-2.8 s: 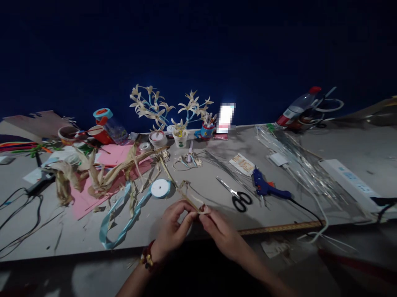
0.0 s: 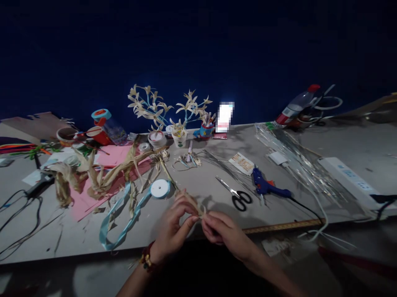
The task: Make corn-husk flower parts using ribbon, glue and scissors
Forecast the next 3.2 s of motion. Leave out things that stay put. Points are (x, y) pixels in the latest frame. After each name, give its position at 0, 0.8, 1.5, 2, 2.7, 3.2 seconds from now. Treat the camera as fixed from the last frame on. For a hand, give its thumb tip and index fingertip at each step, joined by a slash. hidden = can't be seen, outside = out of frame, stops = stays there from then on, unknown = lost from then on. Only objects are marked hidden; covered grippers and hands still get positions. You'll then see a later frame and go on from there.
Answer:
corn-husk flower stem: (205, 217) (213, 216) (214, 217) (215, 213) (213, 216) (219, 211)
thin corn-husk strip: (198, 217) (202, 217) (205, 217) (205, 214) (199, 209) (202, 218)
left hand: (196, 215)/(197, 218) (196, 217)/(196, 218) (200, 218)/(199, 221) (202, 216)/(200, 220) (199, 212)/(196, 211) (189, 211)/(187, 211)
right hand: (204, 213)/(212, 232) (212, 211)/(218, 232) (214, 213)/(217, 233) (214, 215)/(213, 226) (199, 227)/(201, 218) (210, 222)/(213, 221)

